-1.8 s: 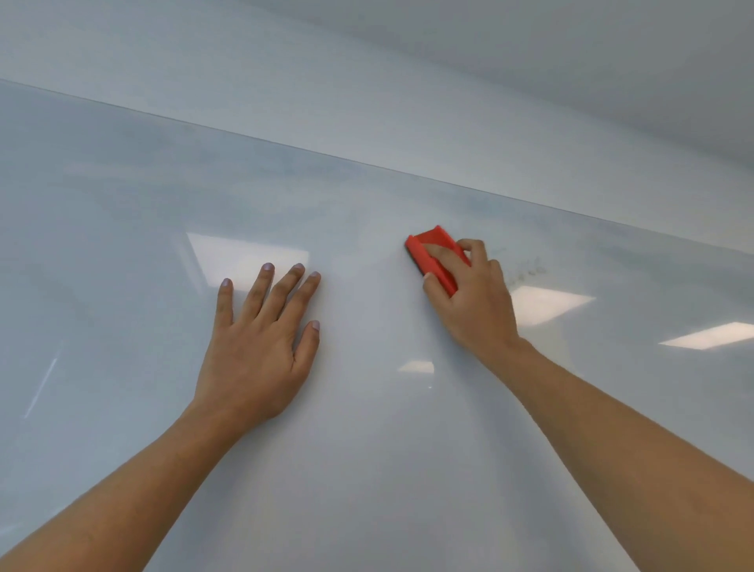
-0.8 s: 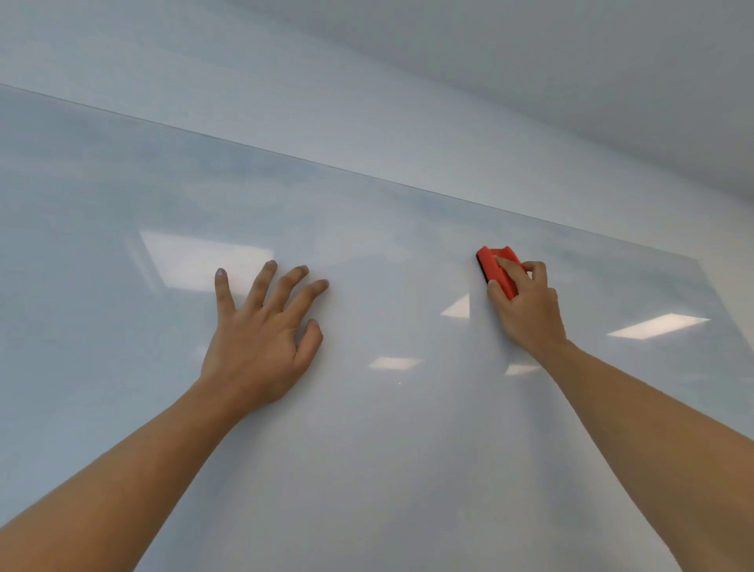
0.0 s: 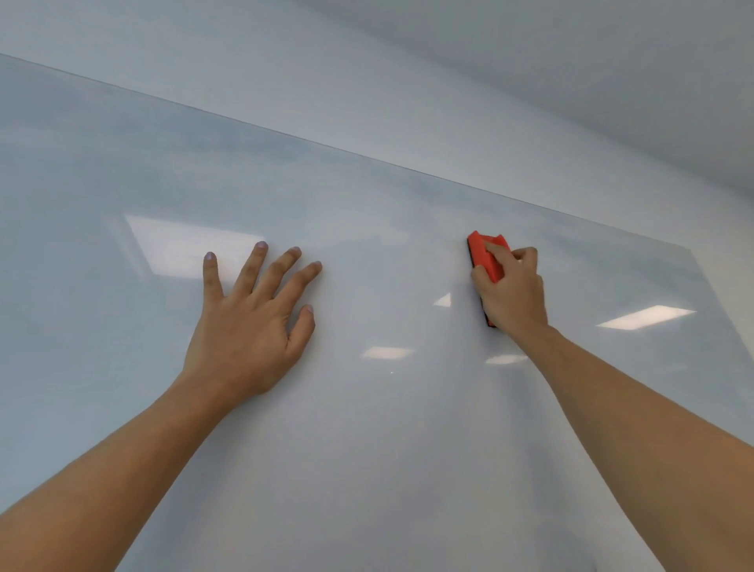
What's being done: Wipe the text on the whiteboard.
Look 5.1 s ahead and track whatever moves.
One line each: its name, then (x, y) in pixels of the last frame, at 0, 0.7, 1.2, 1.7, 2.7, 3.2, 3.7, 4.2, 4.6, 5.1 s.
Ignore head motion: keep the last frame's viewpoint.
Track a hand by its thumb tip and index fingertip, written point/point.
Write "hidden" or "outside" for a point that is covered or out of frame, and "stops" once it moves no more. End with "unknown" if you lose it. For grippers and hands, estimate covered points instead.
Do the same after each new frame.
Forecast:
red whiteboard eraser: (492, 269) (411, 330) (409, 385) (440, 453) outside outside outside outside outside outside
left hand: (304, 306)/(309, 263) (301, 319)/(301, 269) (250, 437)/(266, 374) outside/(250, 491) outside outside outside outside outside outside
right hand: (478, 266)/(484, 243) (403, 347)/(393, 312) (395, 405)/(394, 362) (420, 457)/(432, 414) outside outside outside outside outside outside

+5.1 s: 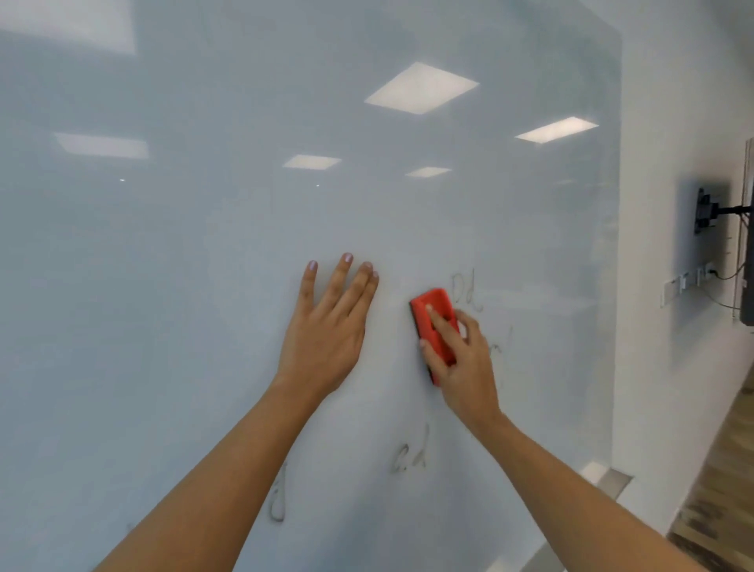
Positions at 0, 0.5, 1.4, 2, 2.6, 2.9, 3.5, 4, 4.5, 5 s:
red whiteboard eraser: (438, 334) (464, 336) (470, 313) (445, 379) (458, 390) (506, 364) (514, 358) (495, 401) (458, 450) (410, 500)
left hand: (355, 309)/(364, 267) (369, 311)/(376, 267) (370, 311)/(377, 267) (370, 311)/(378, 266) (371, 310)/(377, 265) (374, 311)/(379, 266) (373, 310)/(379, 266) (372, 312)/(377, 267) (367, 322)/(370, 276) (350, 360)/(355, 312)
right hand: (426, 341)/(432, 307) (454, 346)/(456, 315) (456, 314)/(465, 281) (431, 383)/(439, 349) (445, 394)/(454, 361) (502, 354)/(518, 341) (510, 344)/(526, 331) (490, 393)/(507, 375) (442, 453)/(450, 418) (394, 516)/(397, 476)

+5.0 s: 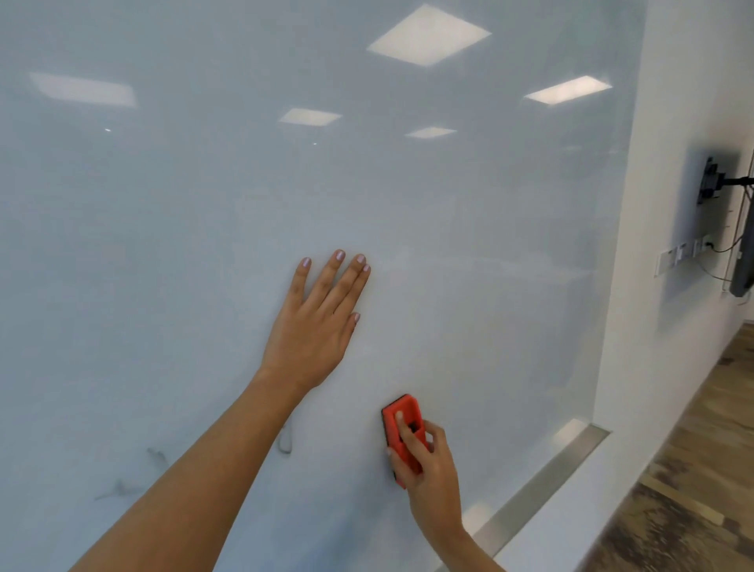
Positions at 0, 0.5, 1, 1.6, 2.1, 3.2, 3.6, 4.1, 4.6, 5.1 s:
red whiteboard eraser: (406, 438) (399, 441) (317, 349) (205, 403) (240, 377) (238, 384) (207, 477) (163, 533) (161, 537) outside
left hand: (355, 307)/(360, 260) (356, 312)/(362, 263) (206, 279)/(218, 226) (49, 405)/(48, 343) (26, 445)/(28, 383) outside outside outside outside outside
right hand: (391, 452)/(395, 417) (382, 450)/(391, 412) (304, 369)/(301, 327) (204, 427)/(173, 396) (230, 397)/(217, 362) (227, 401)/(219, 359) (195, 499)/(165, 485) (152, 556)/(113, 550) (146, 559)/(119, 544) outside

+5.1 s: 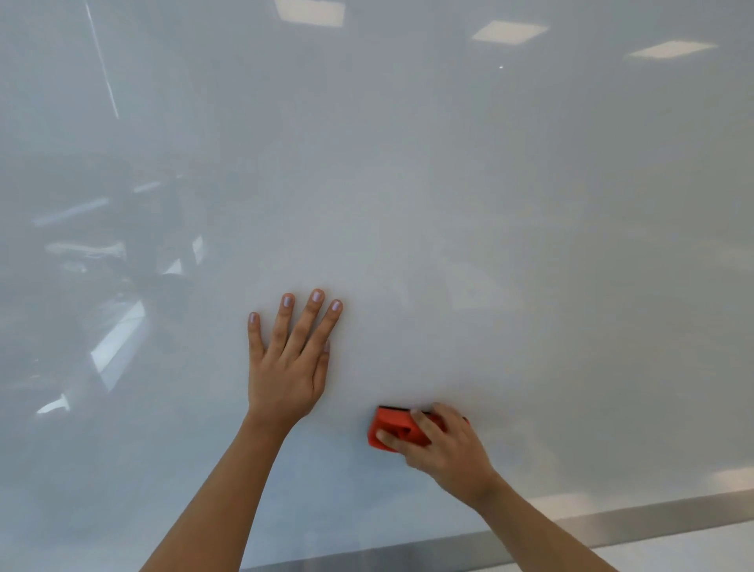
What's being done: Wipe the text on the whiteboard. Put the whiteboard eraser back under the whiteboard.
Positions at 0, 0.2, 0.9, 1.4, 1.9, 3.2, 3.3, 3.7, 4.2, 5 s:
red whiteboard eraser: (410, 430) (464, 419) (470, 389) (447, 383) (399, 397) (417, 509) (409, 522) (384, 541) (355, 559) (362, 558)
left hand: (319, 337)/(328, 298) (318, 339)/(326, 300) (319, 340)/(327, 300) (317, 341)/(326, 301) (316, 338)/(317, 298) (347, 432)/(374, 412) (345, 465)/(364, 444) outside/(342, 516) outside/(330, 535) outside/(334, 550)
right hand: (402, 437)/(382, 427) (458, 422)/(443, 412) (463, 393)/(448, 382) (444, 388)/(421, 380) (414, 405)/(366, 398) (408, 537)/(404, 467) (402, 552)/(397, 484) (381, 568)/(377, 511) outside/(352, 541) outside/(351, 563)

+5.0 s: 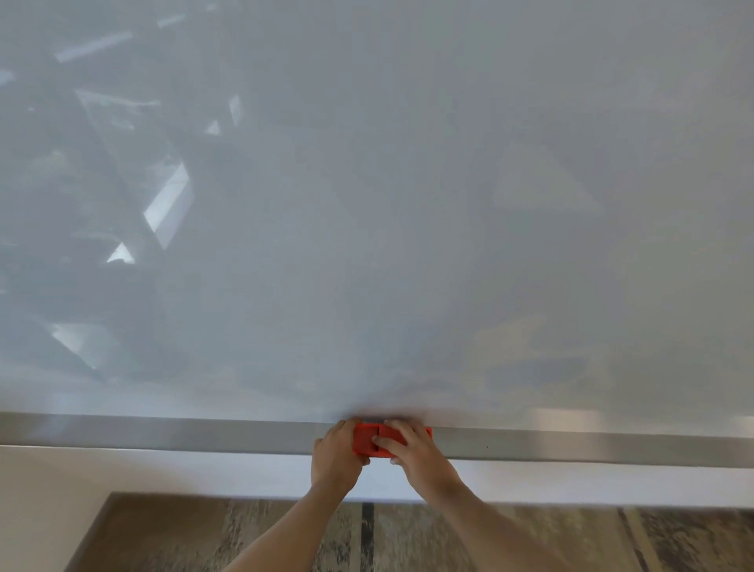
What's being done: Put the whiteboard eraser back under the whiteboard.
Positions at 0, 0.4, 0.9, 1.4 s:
left hand: (365, 456)/(362, 421) (361, 453)/(357, 427) (362, 461)/(360, 431) (375, 416)/(380, 382)
right hand: (395, 455)/(377, 436) (399, 453)/(388, 437) (404, 463)/(390, 431) (391, 451)/(378, 416)

